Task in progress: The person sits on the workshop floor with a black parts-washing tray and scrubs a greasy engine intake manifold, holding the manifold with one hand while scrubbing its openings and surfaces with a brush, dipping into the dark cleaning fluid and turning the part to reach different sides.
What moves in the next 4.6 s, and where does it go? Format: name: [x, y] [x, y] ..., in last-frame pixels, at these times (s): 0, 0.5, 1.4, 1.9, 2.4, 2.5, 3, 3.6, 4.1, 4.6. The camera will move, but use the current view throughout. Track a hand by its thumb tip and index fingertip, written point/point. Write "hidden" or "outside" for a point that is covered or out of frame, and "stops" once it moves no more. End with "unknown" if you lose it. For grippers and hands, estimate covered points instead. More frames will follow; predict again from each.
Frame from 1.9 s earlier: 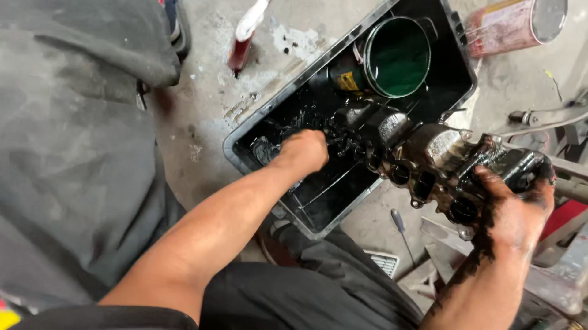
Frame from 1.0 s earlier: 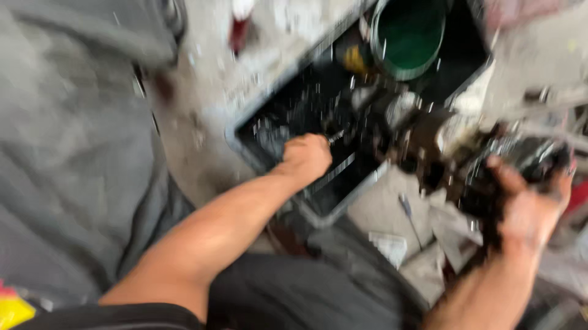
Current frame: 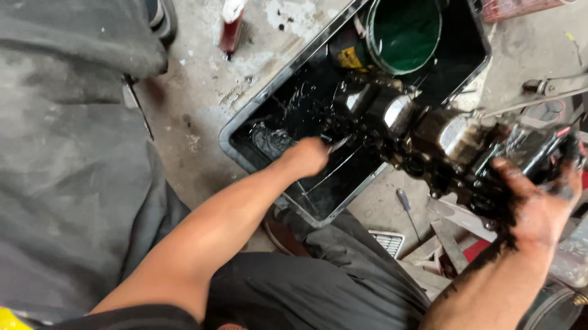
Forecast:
greasy metal intake manifold: [439, 145] [435, 144] [441, 144] [437, 147] [437, 146] [432, 146] [434, 146] [431, 145] [430, 146] [425, 144]
thin scrubbing brush: [338, 144] [331, 143] [327, 142] [324, 141] [328, 138] [310, 140] [345, 139] [336, 143] hidden hidden
left hand: [332, 149]/[324, 154] [317, 157]/[313, 158] [335, 151]/[330, 154] [317, 158]/[316, 152] [311, 150]/[301, 152] [303, 147]/[295, 147] [337, 154]/[347, 133] [328, 156]/[335, 140] [335, 128]/[335, 125] [318, 135]/[336, 127]
right hand: [496, 163]/[547, 130] [488, 166]/[536, 138] [493, 159]/[527, 135] [498, 159]/[535, 135] [489, 161]/[525, 133] [484, 162]/[521, 139] [485, 162]/[526, 135] [483, 160]/[532, 138] [479, 160]/[522, 134] [481, 159]/[518, 139]

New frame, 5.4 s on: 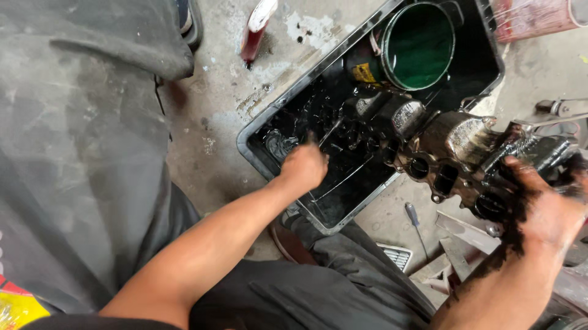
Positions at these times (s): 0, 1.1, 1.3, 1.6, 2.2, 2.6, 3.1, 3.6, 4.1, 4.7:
greasy metal intake manifold: [448, 151] [440, 154] [439, 159] [442, 159] [445, 160] [432, 168] [430, 179] [435, 179] [443, 172] [441, 162]
thin scrubbing brush: [327, 135] [343, 135] [347, 135] [345, 132] [341, 127] [336, 130] [330, 134] hidden hidden hidden
left hand: [323, 157]/[313, 152] [295, 152]/[293, 152] [335, 169]/[332, 148] [368, 156]/[369, 142] [348, 150]/[345, 151] [321, 157]/[319, 153] [328, 152]/[324, 147] [302, 137]/[303, 135] [319, 130]/[316, 134] [307, 130]/[305, 132]
right hand: [512, 167]/[555, 155] [497, 166]/[530, 151] [493, 176]/[500, 161] [504, 173]/[505, 166] [519, 188]/[524, 178] [507, 195]/[513, 181] [494, 202]/[510, 187] [513, 202]/[517, 193] [512, 192]/[524, 180] [507, 174]/[498, 173]

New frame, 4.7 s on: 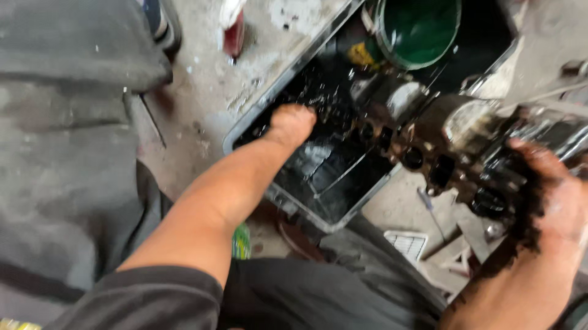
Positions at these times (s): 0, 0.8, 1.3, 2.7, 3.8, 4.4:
greasy metal intake manifold: [446, 142] [444, 139] [444, 141] [443, 158] [427, 168] [439, 171]
left hand: [304, 120]/[303, 122] [305, 134]/[301, 136] [301, 127]/[299, 131] [318, 107]/[322, 90] [318, 96]/[318, 103] [336, 82]/[342, 87]
right hand: [518, 150]/[508, 149] [519, 153]/[504, 149] [517, 152]/[504, 154] [521, 175]/[504, 177] [498, 209]/[499, 193] [539, 218]/[531, 209]

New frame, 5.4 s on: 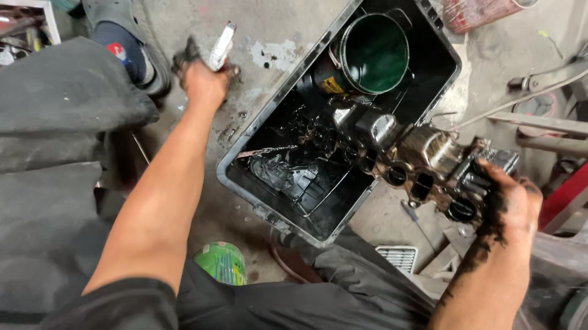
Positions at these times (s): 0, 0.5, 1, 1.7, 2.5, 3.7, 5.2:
greasy metal intake manifold: [409, 163] [403, 155] [404, 149] [404, 140] [402, 131] [407, 130] [411, 143]
red spray bottle with white trigger: [218, 57] [269, 64] [302, 143] [316, 162] [333, 172] [347, 178] [362, 194]
left hand: [234, 63]/[188, 36] [294, 78]/[276, 26] [336, 159]/[323, 136] [347, 172]/[335, 159] [366, 179]/[347, 166] [386, 180]/[374, 169] [409, 203]/[399, 189]
right hand: [490, 163]/[496, 167] [492, 167]/[479, 163] [470, 152]/[476, 152] [469, 133]/[462, 141] [480, 123]/[465, 125] [478, 124]/[473, 126] [461, 145]/[471, 137]

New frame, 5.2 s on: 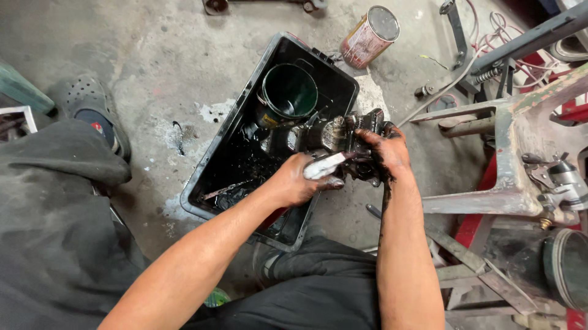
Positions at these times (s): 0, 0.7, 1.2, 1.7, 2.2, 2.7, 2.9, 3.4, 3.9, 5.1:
greasy metal intake manifold: [331, 142] [344, 151] [346, 149] [345, 150] [345, 163] [345, 160] [324, 151] [319, 145] [324, 140] [317, 125]
red spray bottle with white trigger: [301, 185] [262, 188] [241, 183] [264, 172] [243, 173] [218, 157] [180, 186] [220, 188] [262, 184] [264, 172]
left hand: [336, 180]/[330, 175] [308, 196]/[299, 175] [291, 186]/[280, 178] [295, 176]/[285, 166] [292, 174]/[288, 157] [263, 160]/[246, 145] [258, 173]/[239, 167] [274, 187]/[277, 161] [305, 189]/[291, 172] [305, 162]/[286, 151]
right hand: [361, 131]/[369, 126] [384, 136]/[392, 127] [384, 131]/[393, 125] [381, 137]/[392, 127] [377, 172]/[392, 155] [415, 157]/[406, 139] [380, 156]/[369, 132] [382, 153]/[362, 141] [364, 121]/[385, 101] [346, 116]/[361, 79]

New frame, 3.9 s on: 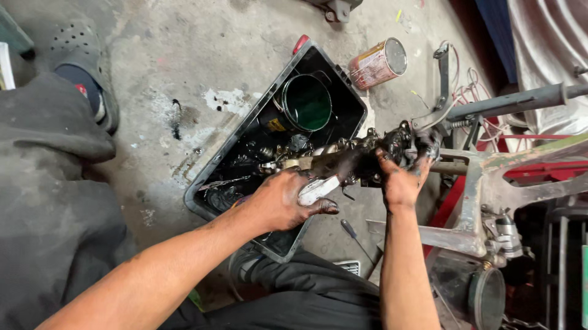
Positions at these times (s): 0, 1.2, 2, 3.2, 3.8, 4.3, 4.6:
greasy metal intake manifold: [340, 160] [336, 145] [335, 135] [329, 128] [338, 131] [348, 147] [350, 148]
red spray bottle with white trigger: [299, 200] [294, 185] [244, 180] [254, 197] [177, 98] [174, 131] [174, 131]
left hand: [329, 209]/[312, 187] [326, 181]/[306, 164] [291, 184]/[275, 173] [296, 195]/[292, 191] [199, 104]/[184, 82] [190, 137]/[163, 112] [293, 213]/[291, 206]
right hand: [381, 154]/[404, 141] [366, 144]/[388, 116] [376, 122]/[402, 92] [366, 116]/[386, 85] [372, 113]/[388, 90] [391, 138]/[395, 116] [389, 142]/[402, 118]

